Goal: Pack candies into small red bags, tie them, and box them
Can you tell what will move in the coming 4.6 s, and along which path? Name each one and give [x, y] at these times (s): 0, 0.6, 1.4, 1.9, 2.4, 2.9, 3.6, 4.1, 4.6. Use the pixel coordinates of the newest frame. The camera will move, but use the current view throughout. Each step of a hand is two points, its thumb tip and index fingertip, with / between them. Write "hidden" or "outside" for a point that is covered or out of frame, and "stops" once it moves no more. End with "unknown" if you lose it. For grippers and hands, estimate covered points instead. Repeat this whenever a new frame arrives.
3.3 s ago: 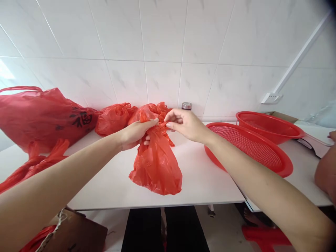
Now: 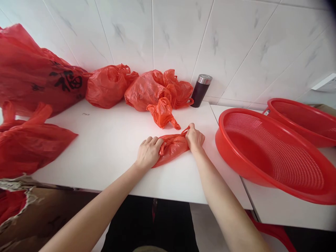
small red plastic bag: [173, 147] [170, 150] [164, 149] [165, 138] [152, 149] [46, 154] [55, 142] [46, 143] [46, 143]
small red plastic bag: [163, 113] [163, 113] [163, 113] [163, 113] [163, 113] [163, 113] [163, 113] [163, 113] [172, 131]
left hand: [158, 146]/[161, 146] [151, 152]/[157, 151] [131, 131]/[127, 129] [165, 130]/[162, 129] [155, 133]/[150, 129] [57, 136]/[48, 132] [58, 165]/[52, 170] [117, 148]/[114, 139] [171, 141]/[172, 132]
right hand: [190, 131]/[189, 128] [196, 126]/[193, 130] [195, 121]/[193, 126] [190, 121]/[188, 122] [186, 123]/[189, 129] [180, 129]/[182, 135] [175, 132]/[178, 137] [174, 133]/[175, 137] [173, 135]/[176, 128]

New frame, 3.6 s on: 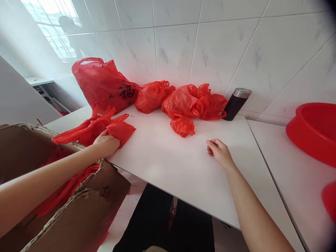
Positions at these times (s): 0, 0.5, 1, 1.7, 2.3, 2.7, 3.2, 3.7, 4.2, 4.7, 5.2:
small red plastic bag: [182, 125] [182, 125] [201, 139] [214, 139] [201, 137] [195, 132] [197, 138] [199, 141] [190, 138] [209, 165] [218, 189]
left hand: [116, 148]/[114, 151] [155, 145]/[153, 137] [199, 149]/[201, 140] [199, 143]/[199, 135] [198, 135]/[198, 138] [173, 125]/[169, 122] [188, 128]/[190, 133] [187, 132]/[188, 130] [167, 131]/[171, 130] [183, 152]/[194, 139] [200, 159]/[208, 153]
right hand: [206, 140]/[208, 146] [204, 141]/[204, 145] [203, 142]/[206, 137] [234, 131]/[233, 142] [207, 137]/[204, 140] [232, 135]/[230, 138] [206, 138]/[206, 136] [223, 146]/[214, 137] [216, 147]/[213, 138] [258, 181]/[239, 156] [296, 169]/[286, 157]

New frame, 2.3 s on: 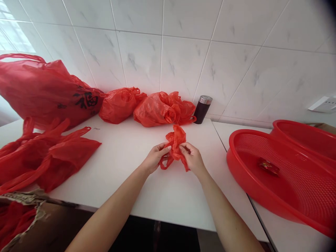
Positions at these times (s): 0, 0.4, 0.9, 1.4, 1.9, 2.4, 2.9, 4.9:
small red plastic bag: [175, 147] [170, 142] [172, 148] [174, 151] [166, 147] [185, 178] [196, 199] [194, 191]
red candy packet and dark wrapped candy: [269, 167] [269, 167] [269, 167] [269, 167] [269, 167] [269, 167] hidden [239, 158]
left hand: [172, 146]/[173, 148] [146, 137]/[141, 134] [162, 140]/[165, 144] [161, 145]/[162, 141] [140, 144]/[146, 142] [158, 169]/[169, 150] [177, 171]/[184, 162] [171, 172]/[175, 155]
right hand: [181, 146]/[179, 149] [203, 140]/[202, 142] [181, 146]/[181, 144] [196, 151]/[188, 144] [191, 154]/[188, 144] [227, 186]/[210, 163] [250, 167]/[242, 156] [237, 159]/[238, 155]

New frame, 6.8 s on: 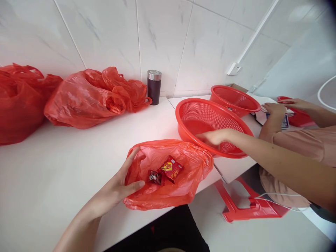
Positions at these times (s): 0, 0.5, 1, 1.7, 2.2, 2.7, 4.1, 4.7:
small red plastic bag: [168, 174] [169, 174] [166, 174] [162, 171] [127, 145] [129, 172] [123, 203] [137, 180]
small red wrapped candy: hidden [192, 117] [159, 193] hidden hidden hidden hidden hidden
left hand: [144, 177]/[136, 147] [145, 178]/[138, 146] [141, 173]/[140, 149] [94, 143]/[89, 144] [43, 120]/outside unknown
right hand: [201, 142]/[200, 138] [186, 122]/[180, 116] [206, 159]/[200, 155] [229, 116]/[225, 115] [218, 65]/[213, 55] [210, 68]/[204, 60] [143, 142]/[143, 143] [143, 126]/[131, 117]

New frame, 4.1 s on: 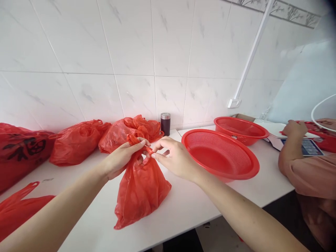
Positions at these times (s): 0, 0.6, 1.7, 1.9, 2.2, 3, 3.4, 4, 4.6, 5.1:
small red plastic bag: [141, 188] [149, 183] [144, 182] [143, 181] [145, 181] [148, 171] [148, 171] [152, 171] [153, 178] [148, 171]
left hand: [147, 142]/[150, 152] [139, 162]/[147, 155] [114, 180]/[115, 191] [123, 167]/[124, 174] [138, 167]/[139, 173] [135, 160]/[132, 165] [123, 162]/[126, 168] [140, 167]/[137, 158] [141, 174]/[140, 158] [138, 172]/[132, 154]
right hand: [153, 155]/[153, 156] [154, 148]/[148, 143] [168, 153]/[164, 154] [157, 155]/[156, 154] [152, 162]/[153, 166] [159, 156]/[160, 158] [167, 149]/[167, 151] [167, 146]/[168, 146] [156, 168]/[154, 167] [162, 161]/[161, 161]

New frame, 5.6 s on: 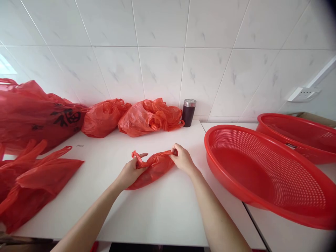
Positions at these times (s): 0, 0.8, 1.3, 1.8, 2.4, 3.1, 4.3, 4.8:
small red plastic bag: [154, 170] [154, 172] [152, 168] [135, 170] [54, 193] [61, 187] stops
small red plastic bag: [172, 117] [172, 117] [172, 117] [172, 117] [172, 117] [173, 116] [157, 155] [160, 175]
left hand: [147, 165]/[149, 159] [145, 166]/[147, 162] [117, 160]/[123, 161] [136, 161]/[133, 160] [58, 169]/[52, 163] [177, 126]/[177, 122] [144, 160]/[146, 156] [133, 166]/[138, 162]
right hand: [173, 155]/[172, 154] [171, 153]/[170, 155] [177, 147]/[176, 148] [187, 144]/[186, 143] [182, 147]/[182, 147] [184, 147]/[182, 146] [162, 155]/[159, 159] [185, 179]/[183, 181]

